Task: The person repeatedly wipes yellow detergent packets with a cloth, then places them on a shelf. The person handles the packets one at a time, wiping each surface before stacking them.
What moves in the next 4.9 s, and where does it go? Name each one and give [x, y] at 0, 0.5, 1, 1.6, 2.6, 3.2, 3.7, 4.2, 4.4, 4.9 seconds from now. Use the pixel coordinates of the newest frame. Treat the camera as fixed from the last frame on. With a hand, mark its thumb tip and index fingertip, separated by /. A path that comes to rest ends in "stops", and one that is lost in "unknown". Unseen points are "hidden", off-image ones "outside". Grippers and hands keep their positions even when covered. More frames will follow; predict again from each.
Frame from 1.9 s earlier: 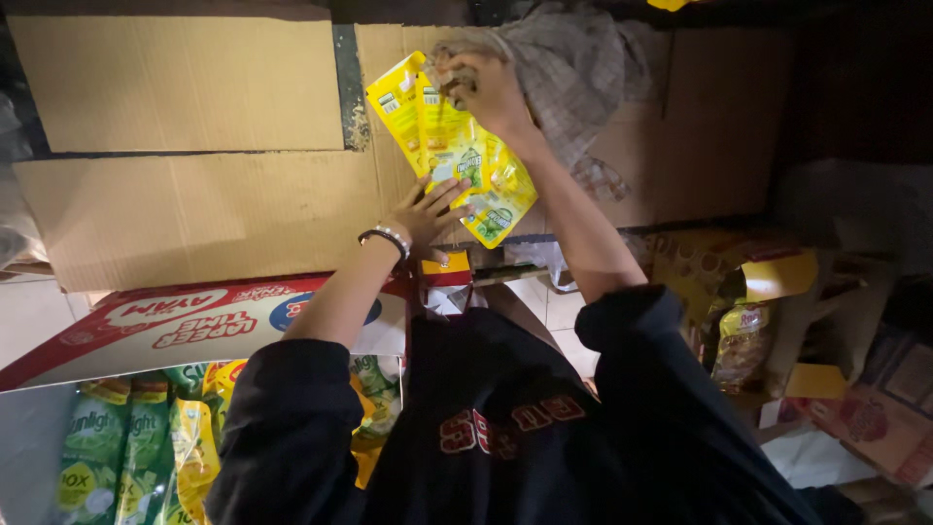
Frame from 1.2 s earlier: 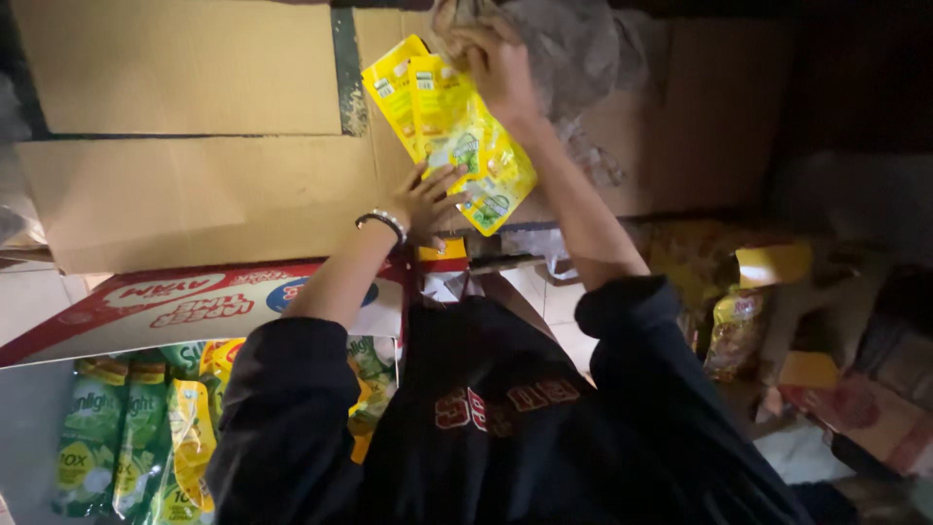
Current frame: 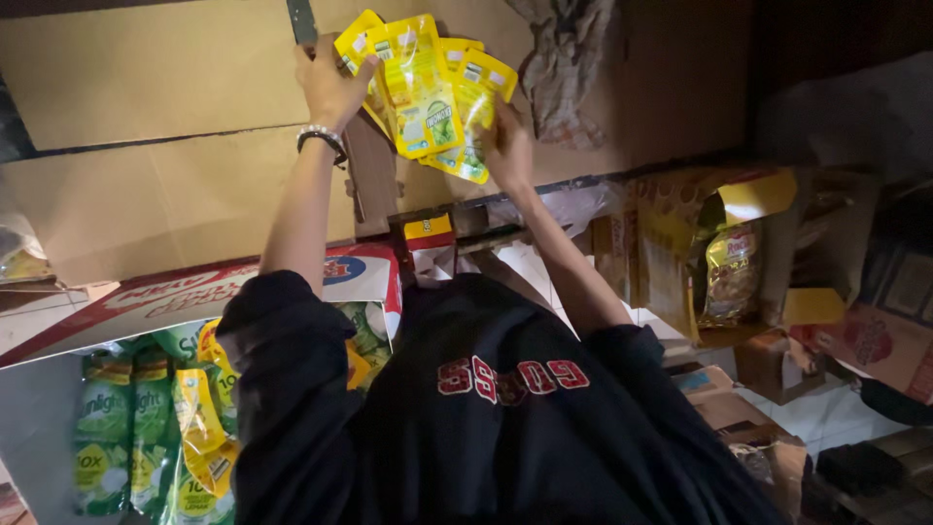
bunch of yellow Ekonomi packets: [427, 99] [442, 107] [443, 104] [436, 94] [450, 120] [439, 92] [443, 85] [443, 79] [434, 76] [470, 54]
left hand: [375, 60]/[341, 35] [416, 78]/[388, 40] [426, 63]/[414, 46] [437, 93]/[431, 70] [433, 93]/[451, 110] [403, 68]/[432, 106] [412, 135]/[388, 32] [448, 111]/[436, 86] [443, 97]/[437, 83] [463, 64]/[470, 51]
right hand: [478, 130]/[495, 93] [462, 108]/[490, 70] [457, 97]/[481, 60] [449, 78]/[479, 56] [486, 91]/[472, 100] [444, 129]/[442, 68] [450, 101]/[453, 75] [452, 74]/[447, 78] [477, 80]/[471, 65] [564, 114]/[533, 59]

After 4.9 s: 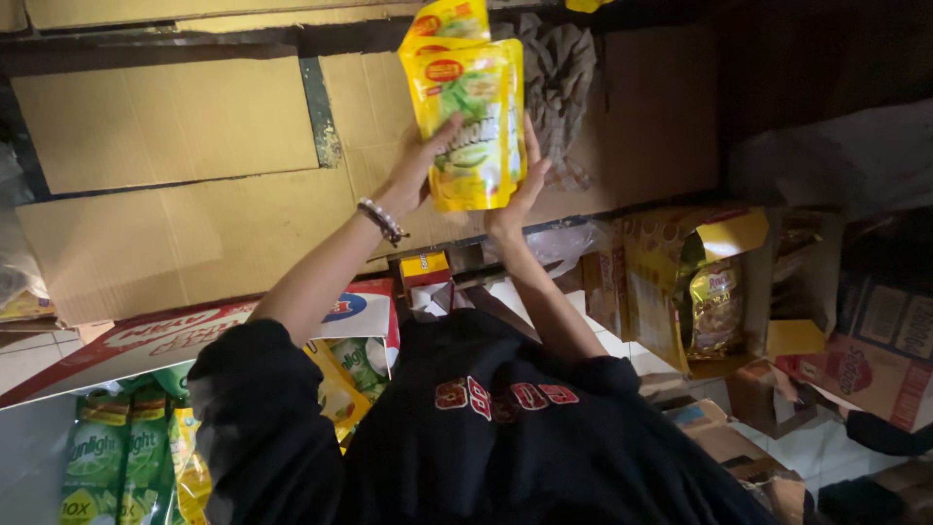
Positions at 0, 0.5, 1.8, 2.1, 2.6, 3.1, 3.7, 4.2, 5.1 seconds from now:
bunch of yellow Ekonomi packets: [466, 114] [456, 65] outside outside outside hidden hidden hidden hidden
left hand: [460, 123]/[467, 111] [489, 120]/[474, 79] outside outside outside outside outside outside outside
right hand: [552, 166]/[523, 117] [561, 120]/[512, 74] outside outside outside outside outside outside outside

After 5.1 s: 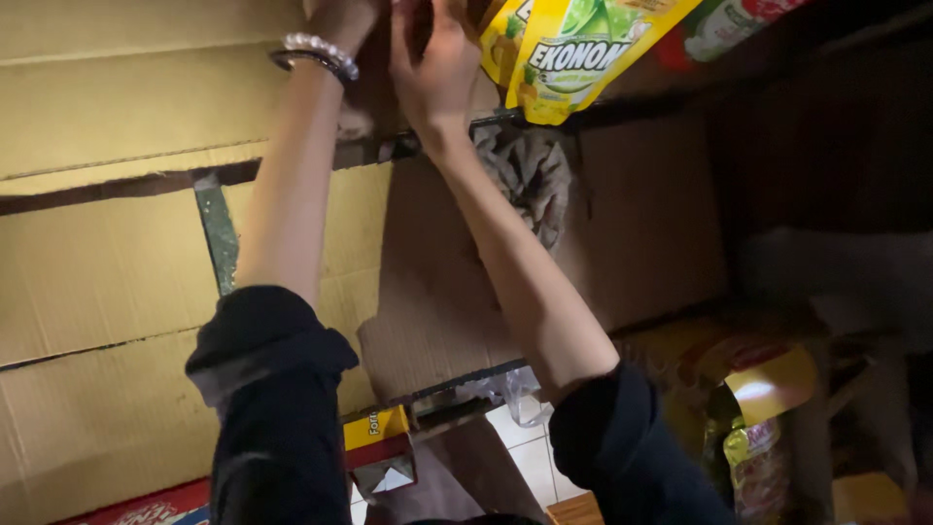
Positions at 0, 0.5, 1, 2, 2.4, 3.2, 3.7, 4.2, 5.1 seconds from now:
left hand: [384, 16]/[370, 13] [404, 24]/[387, 14] [380, 36]/[355, 14] [370, 47]/[361, 27] [402, 136]/[390, 103] [389, 275]/[368, 215] [351, 436]/[337, 382] outside outside
right hand: [403, 3]/outside [415, 8]/[426, 5] [408, 13]/[430, 14] [392, 38]/[394, 26] [403, 78]/[415, 66] [369, 274]/[358, 258] [342, 397]/[317, 362] outside outside

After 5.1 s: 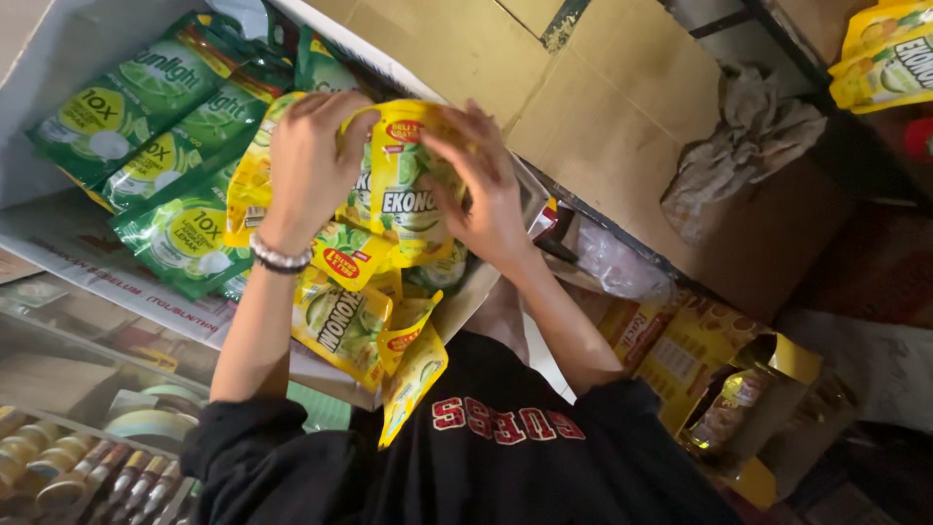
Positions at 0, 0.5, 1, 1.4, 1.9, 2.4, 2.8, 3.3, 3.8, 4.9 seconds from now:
grey checked cloth: [741, 146] [741, 146] [741, 146] [741, 146] [741, 146] [741, 146] [741, 146] [741, 146] [741, 146] [678, 136]
bunch of yellow Ekonomi packets: [382, 182] [394, 159] [527, 226] [531, 269] [574, 260] [619, 248] [655, 237] [703, 179] [657, 138] [647, 101]
left hand: [370, 115]/[366, 112] [372, 173]/[372, 164] [533, 280]/[537, 268] [572, 207]/[580, 173] [587, 233]/[608, 177] [594, 210]/[600, 205] [646, 302]/[660, 217] [668, 176]/[661, 166] [636, 138]/[616, 121] [605, 157]/[617, 155]
right hand: [431, 181]/[436, 132] [444, 230]/[502, 106] [477, 246]/[483, 156] [537, 291]/[493, 228] [600, 265]/[564, 224] [641, 253]/[607, 224] [678, 247]/[654, 222] [729, 195]/[701, 177] [673, 144]/[670, 140] [691, 144]/[704, 126]

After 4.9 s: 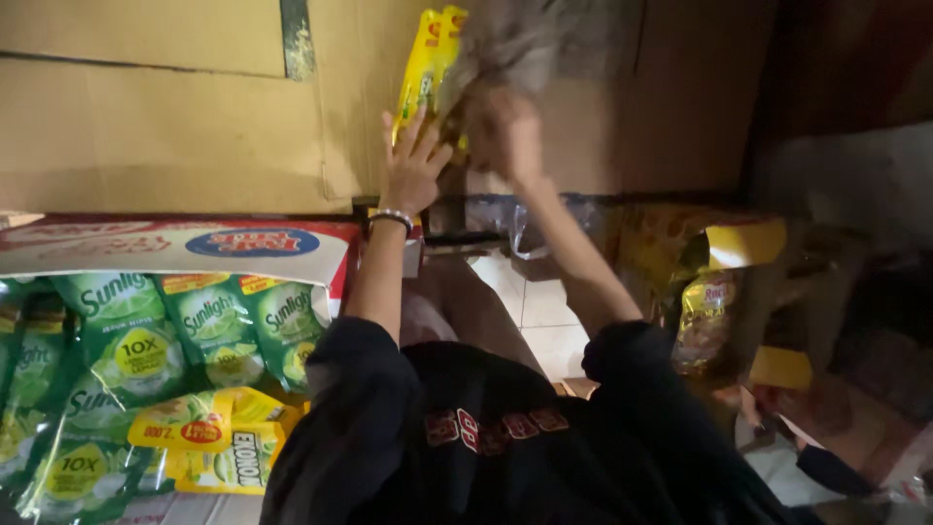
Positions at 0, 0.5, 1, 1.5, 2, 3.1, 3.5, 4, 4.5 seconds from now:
grey checked cloth: [518, 51] [512, 11] [507, 6] outside [575, 45] [511, 45] [526, 73] [529, 45] [528, 15]
bunch of yellow Ekonomi packets: [434, 80] [432, 80] [455, 83] [457, 79] [469, 81] [459, 90] stops
left hand: [437, 159]/[444, 150] [436, 148]/[452, 140] [455, 153]/[453, 141] [470, 158]/[467, 124] [472, 159]/[466, 129] [437, 147]/[436, 125] [469, 167]/[459, 119] [465, 166]/[465, 126] [459, 157]/[455, 137]
right hand: [485, 108]/[482, 85] [454, 90]/[446, 66] [439, 88]/[434, 65] [505, 61]/[511, 27] [571, 123]/[565, 107] [442, 148]/[445, 136] [525, 150]/[511, 156] [491, 112]/[490, 98] [460, 108]/[461, 86]

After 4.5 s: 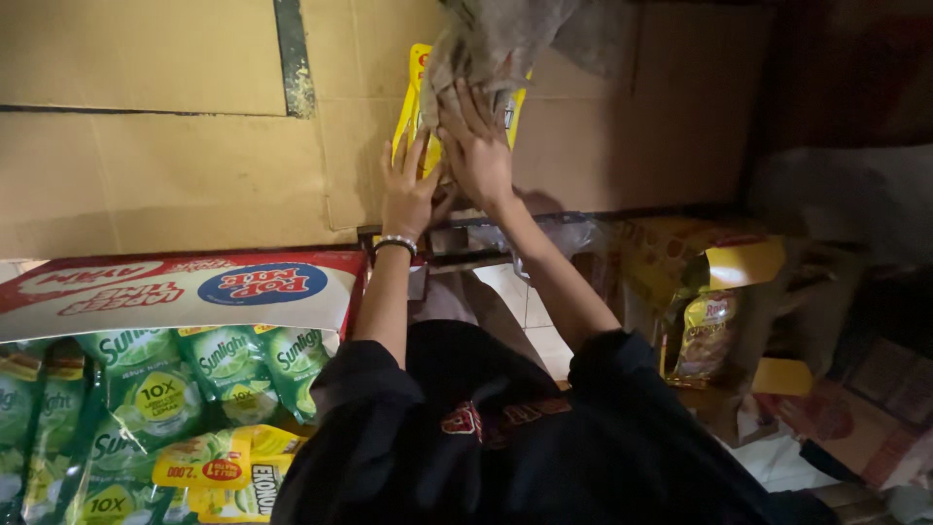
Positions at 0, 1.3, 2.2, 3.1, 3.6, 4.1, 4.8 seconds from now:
grey checked cloth: [503, 41] [521, 50] [484, 40] [523, 53] [501, 36] [524, 68] [513, 52]
bunch of yellow Ekonomi packets: [437, 114] [449, 118] [484, 122] [452, 117] [451, 119] [456, 123] [456, 127]
left hand: [448, 176]/[443, 157] [461, 182]/[456, 141] [411, 167]/[386, 121] [451, 182]/[440, 134] [457, 187]/[440, 135] [459, 189]/[444, 140] [462, 191]/[445, 145]
right hand: [444, 131]/[444, 110] [518, 135]/[512, 120] [412, 163]/[416, 153] [555, 103]/[532, 104] [463, 81]/[468, 51] [501, 130]/[505, 104] [468, 112]/[468, 79]

